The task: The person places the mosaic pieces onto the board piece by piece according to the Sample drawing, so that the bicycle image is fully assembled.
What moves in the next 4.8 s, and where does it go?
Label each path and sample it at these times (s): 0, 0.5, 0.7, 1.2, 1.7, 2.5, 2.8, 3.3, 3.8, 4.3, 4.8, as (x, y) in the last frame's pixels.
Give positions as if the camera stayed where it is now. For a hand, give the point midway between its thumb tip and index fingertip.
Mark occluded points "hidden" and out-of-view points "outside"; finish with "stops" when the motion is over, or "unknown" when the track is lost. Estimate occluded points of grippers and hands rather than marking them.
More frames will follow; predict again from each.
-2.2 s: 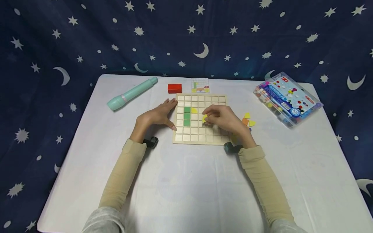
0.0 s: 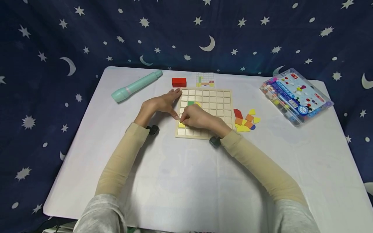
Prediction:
yellow quarter-circle tile: hidden hidden hidden hidden hidden (241, 128) (240, 129) (239, 130) (230, 127) (214, 122) (203, 123)
right hand: (183, 123) (187, 123) (195, 123) (214, 126) (233, 129) (244, 130) (243, 131) (240, 131) (231, 129) (216, 122) (203, 121)

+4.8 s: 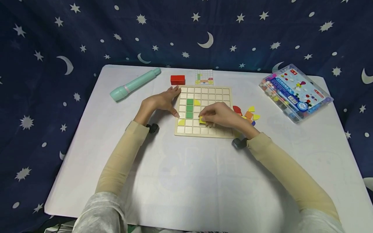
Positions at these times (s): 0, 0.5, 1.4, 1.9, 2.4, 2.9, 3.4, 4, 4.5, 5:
yellow quarter-circle tile: (202, 120) (191, 121) (188, 122) stops
yellow quarter-circle tile: (238, 134) (238, 134) (238, 134) (238, 134) (238, 134) (238, 134) (237, 133) (238, 132) (239, 131) (231, 131)
right hand: (202, 119) (192, 120) (189, 121) (196, 121) (215, 122) (234, 128) (240, 134) (239, 133) (240, 132) (232, 128)

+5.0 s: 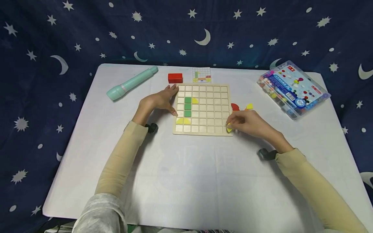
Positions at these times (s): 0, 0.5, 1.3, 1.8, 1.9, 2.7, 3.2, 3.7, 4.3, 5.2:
yellow quarter-circle tile: (229, 129) (212, 126) (189, 126) (181, 127) stops
right hand: (230, 126) (213, 123) (188, 123) (181, 125) (180, 125) (178, 127) (186, 124) (211, 122) (240, 122) (241, 124)

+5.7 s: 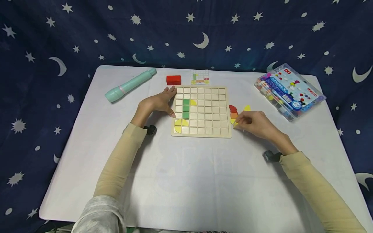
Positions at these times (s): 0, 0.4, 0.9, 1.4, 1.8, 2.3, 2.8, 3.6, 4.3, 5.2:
yellow quarter-circle tile: (235, 123) (225, 124) (207, 125) (192, 127) (187, 128) stops
right hand: (239, 126) (227, 123) (209, 124) (195, 126) (188, 127) (186, 129) (189, 127) (217, 110) (235, 109) (237, 117)

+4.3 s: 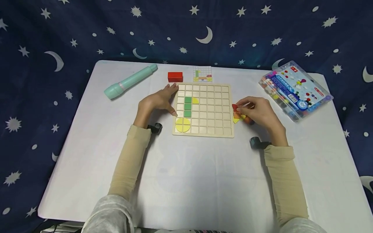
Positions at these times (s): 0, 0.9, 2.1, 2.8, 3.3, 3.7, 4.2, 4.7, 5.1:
orange square tile: (237, 115) (237, 115) (237, 114) (217, 112) (205, 115) (200, 119) (194, 121) stops
right hand: (239, 108) (241, 116) (236, 113) (220, 110) (208, 115) (202, 119) (197, 122) (197, 123) (205, 121)

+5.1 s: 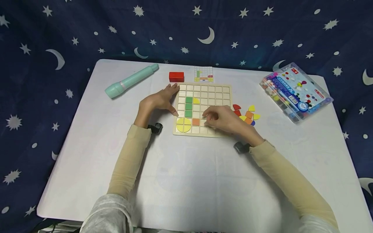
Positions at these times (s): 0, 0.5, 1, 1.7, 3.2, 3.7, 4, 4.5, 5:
orange square tile: (249, 121) (249, 121) (248, 121) (248, 121) (230, 122) (217, 120) (211, 121) (204, 122) (203, 122)
right hand: (206, 121) (231, 119) (251, 121) (251, 123) (234, 119) (221, 120) (216, 121) (207, 123) (206, 123)

